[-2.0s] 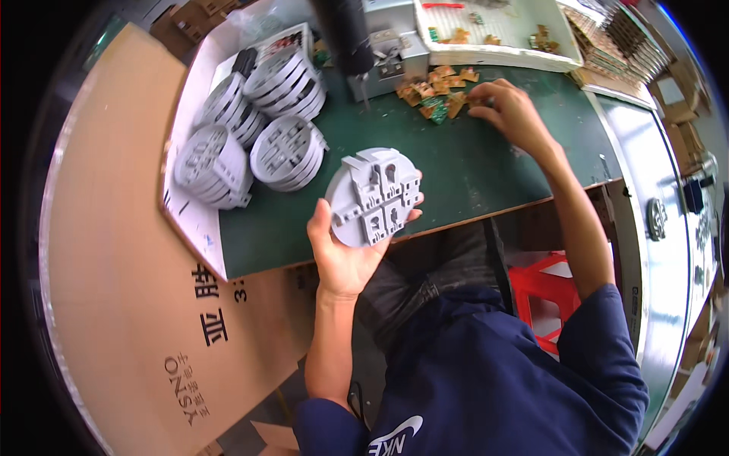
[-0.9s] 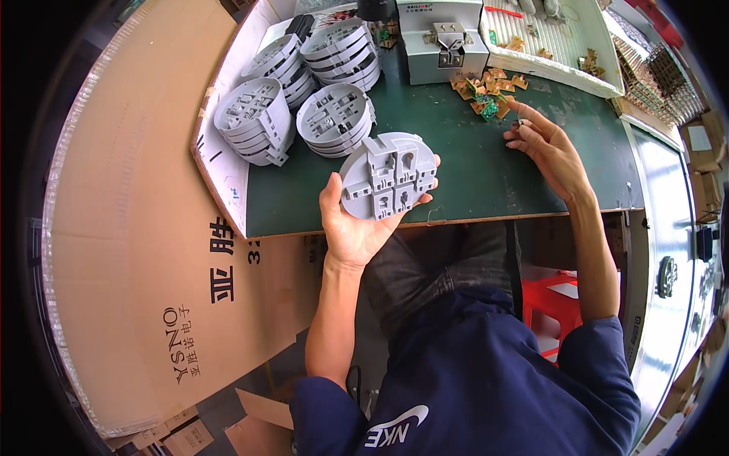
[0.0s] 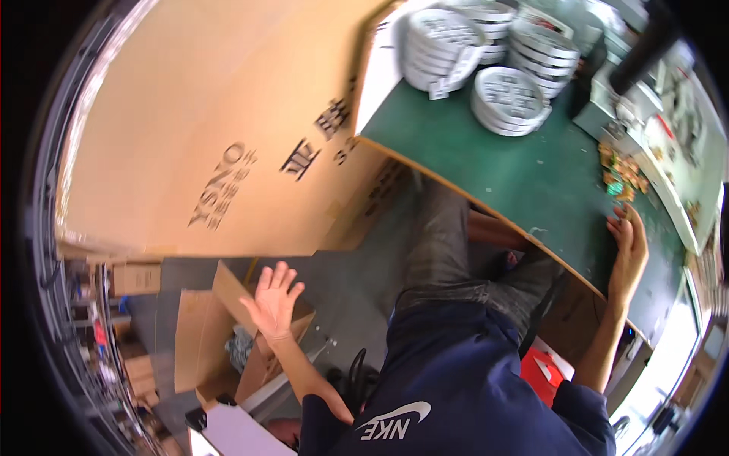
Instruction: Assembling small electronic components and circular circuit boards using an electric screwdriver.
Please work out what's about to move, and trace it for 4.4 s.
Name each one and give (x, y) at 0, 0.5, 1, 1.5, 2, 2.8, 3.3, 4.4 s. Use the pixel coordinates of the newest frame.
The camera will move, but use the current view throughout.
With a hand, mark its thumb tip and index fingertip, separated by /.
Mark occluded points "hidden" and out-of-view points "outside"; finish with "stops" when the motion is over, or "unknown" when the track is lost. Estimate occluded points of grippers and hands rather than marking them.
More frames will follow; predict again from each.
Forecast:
round grey plastic housing: (510, 95) (513, 98) (545, 113) (536, 163) (563, 186) (575, 192) (566, 194) (563, 191)
small green and tan circuit board: (616, 213) (614, 215) (612, 217) (611, 213) (628, 207) (601, 208) (572, 166) (579, 170)
black electric screwdriver: (644, 55) (644, 55) (644, 55) (644, 55) (644, 55) (644, 55) (644, 55) (575, 37)
left hand: (234, 305)/(264, 265) (513, 134)/(500, 76) (542, 140)/(534, 92) (503, 117)/(554, 141) (561, 207)/(573, 160) (580, 207)/(585, 186) (566, 228)/(564, 155) (565, 228)/(556, 163)
right hand: (626, 220)/(625, 202) (609, 225)/(614, 205) (605, 228)/(610, 209) (603, 224)/(610, 207) (620, 216)/(620, 198) (594, 216)/(595, 194) (571, 178)/(575, 158) outside/(616, 7)

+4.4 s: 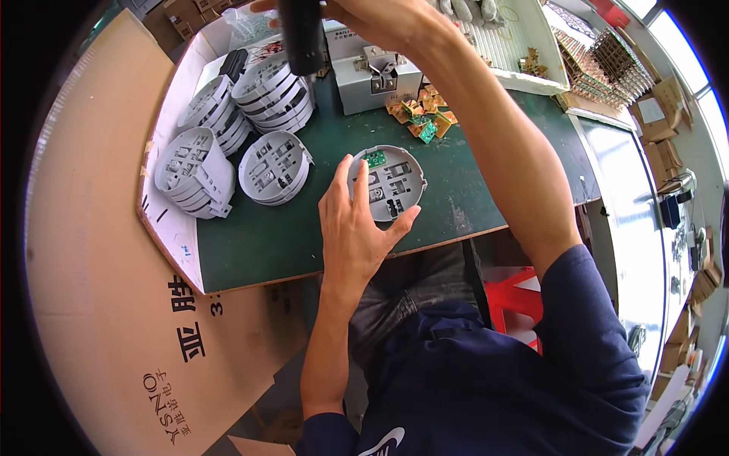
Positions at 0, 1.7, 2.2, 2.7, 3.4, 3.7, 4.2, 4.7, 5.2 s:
round grey plastic housing: (386, 182) (390, 182) (391, 183) (392, 181) (390, 183) (385, 182) (617, 173) (635, 228) (635, 304)
round grey plastic housing: (273, 165) (273, 165) (273, 165) (273, 165) (280, 160) (279, 154) (309, 178) (330, 178) (373, 183)
black electric screwdriver: (301, 32) (379, 66) (369, 69) (374, 69) (375, 36) (342, 28) stops
left hand: (416, 209)/(361, 164) (418, 209)/(363, 162) (418, 209)/(364, 163) (418, 209)/(367, 160) (313, 175)/(274, 130) (305, 177)/(268, 139) (237, 171)/(324, 130) (261, 173)/(338, 136) (400, 209)/(371, 156)
right hand: outside (328, 61)/(331, 50) (315, 68)/(320, 55) (323, 78)/(327, 58) (350, 72)/(361, 34) (389, 219)/(372, 169) (631, 176)/(627, 170) (650, 201)/(660, 192) (429, 140)/(432, 108)

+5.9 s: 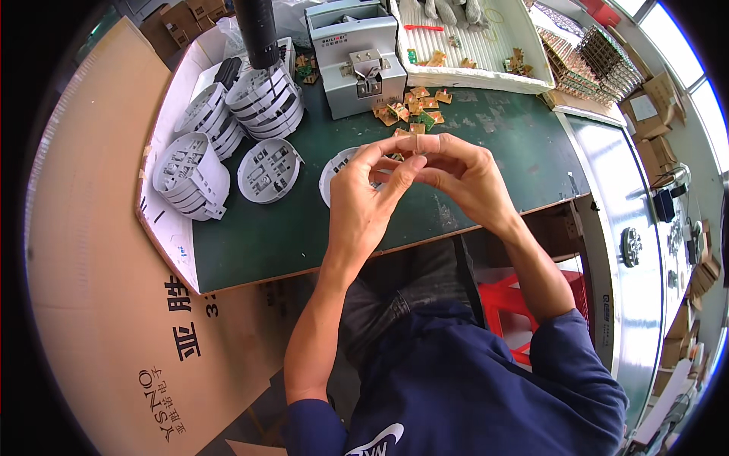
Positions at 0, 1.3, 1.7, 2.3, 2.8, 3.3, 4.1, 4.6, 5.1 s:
small green and tan circuit board: (416, 145) (341, 163) stops
black electric screwdriver: (257, 31) (257, 31) (257, 31) (257, 31) (360, 33) (364, 29) (338, 66) (322, 77) (323, 53)
left hand: (421, 161)/(408, 142) (397, 208)/(325, 155) (386, 208)/(331, 157) (385, 211)/(336, 167) stops
right hand: (418, 173)/(406, 139) (361, 164)/(342, 146) (357, 166)/(338, 150) (383, 78)/(373, 55) outside outside (289, 74)/(295, 53) (275, 96)/(292, 80) (271, 73)/(286, 53)

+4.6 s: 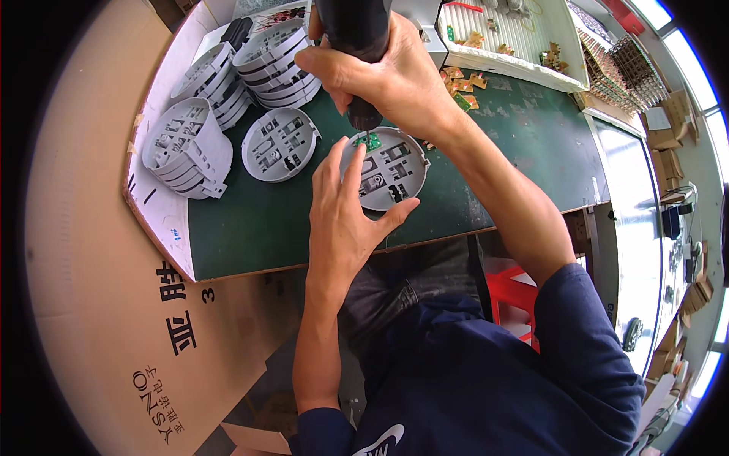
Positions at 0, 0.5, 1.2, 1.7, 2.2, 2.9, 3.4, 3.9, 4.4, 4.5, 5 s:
round grey plastic housing: (386, 169) (390, 177) (401, 187) (644, 167) (626, 217) (650, 298) stops
round grey plastic housing: (279, 144) (279, 144) (290, 137) (309, 155) (332, 156) (324, 174) (290, 342) outside hidden hidden hidden
round grey plastic housing: (180, 132) (180, 132) (180, 132) (180, 132) (180, 132) (180, 132) (180, 132) (180, 132) (180, 132) (181, 130) (204, 181)
small green and tan circuit board: (429, 140) (429, 140) (429, 140) (429, 140) (429, 140) (433, 145) (442, 145) (450, 144) (452, 141) stops
black electric screwdriver: (358, 40) (362, 10) outside stops
left hand: (409, 199)/(361, 145) (409, 200)/(358, 144) (320, 155)/(284, 121) (235, 142)/(324, 110) (260, 136)/(356, 108) (250, 159)/(338, 123) (249, 357)/(280, 308) outside (187, 173)/(151, 139) (202, 145)/(166, 114) (168, 196)/(203, 126)
right hand: (302, 55)/(322, 39) (299, 27)/(315, 8) (381, 183)/(376, 118) (635, 164)/(641, 151) (626, 204)/(635, 191) (432, 146)/(435, 132) (453, 134)/(448, 122) (458, 132)/(453, 122) (456, 137)/(436, 121) (450, 141)/(430, 124) (453, 145)/(452, 117)

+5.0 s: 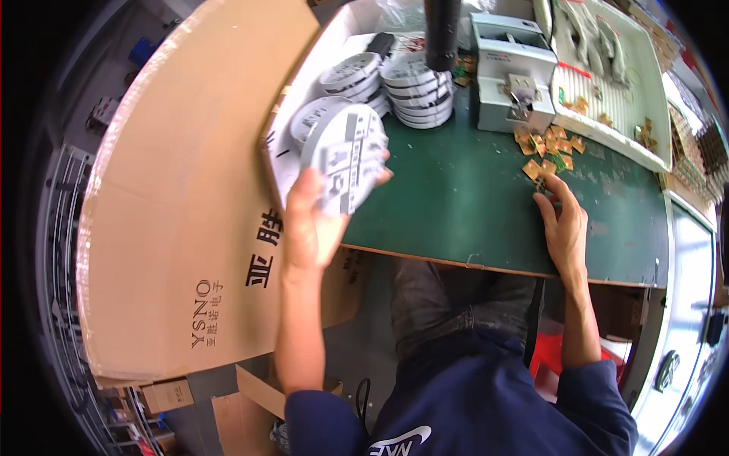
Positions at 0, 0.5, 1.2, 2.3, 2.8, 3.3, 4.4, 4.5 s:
round grey plastic housing: (346, 160) (425, 178) (423, 174) (298, 373) hidden hidden hidden hidden
round grey plastic housing: (316, 121) (316, 121) (316, 121) (316, 121) (316, 121) (328, 121) (332, 123) (337, 122)
stack of round grey housings: (310, 137) (310, 137) (310, 137) (310, 137) (310, 137) (332, 145) (336, 145) (339, 146)
small green and tan circuit board: (542, 187) (533, 190) (532, 190) (530, 194) (525, 193) (531, 193) stops
left hand: (320, 159)/(351, 119) (376, 158)/(439, 148) (392, 156)/(430, 148) (280, 388)/(290, 361) (258, 388)/(272, 353) (357, 133)/(304, 109) (317, 170)/(339, 107) (327, 169)/(336, 106)
right hand: (542, 195)/(546, 170) (530, 202)/(534, 176) (528, 201)/(533, 177) (538, 197)/(539, 173) (533, 196)/(532, 173) (532, 203)/(536, 179) stops

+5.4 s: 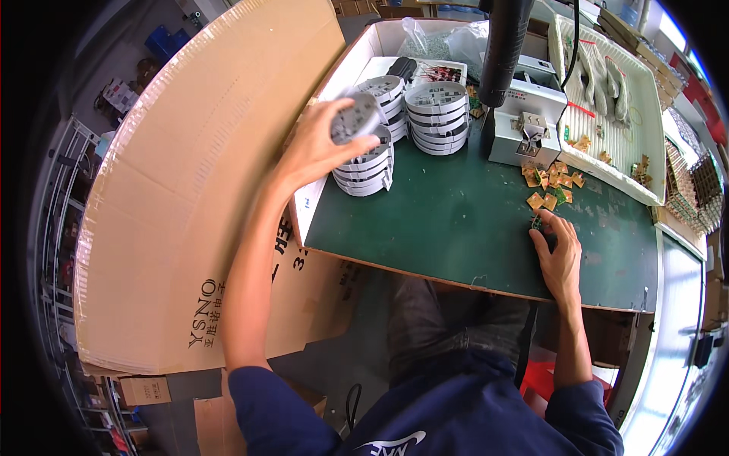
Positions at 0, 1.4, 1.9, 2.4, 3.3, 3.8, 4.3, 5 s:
round grey plastic housing: (354, 119) (454, 210) (468, 215) (491, 221) stops
small green and tan circuit board: (536, 222) (528, 219) (523, 221) (528, 226) (521, 239) (517, 245) (511, 243) (514, 238)
left hand: (371, 145)/(349, 104) (413, 193)/(463, 181) (470, 228)/(474, 190) (509, 232)/(512, 212) (505, 254)/(509, 228) (502, 254)/(506, 241) (499, 253)/(501, 243) (496, 253)/(492, 223)
right hand: (535, 233)/(541, 211) (526, 235)/(532, 211) (517, 236)/(522, 215) (527, 241)/(527, 215) (524, 249)/(507, 225) (515, 261)/(510, 231) (505, 259)/(506, 232) (509, 250)/(509, 222)

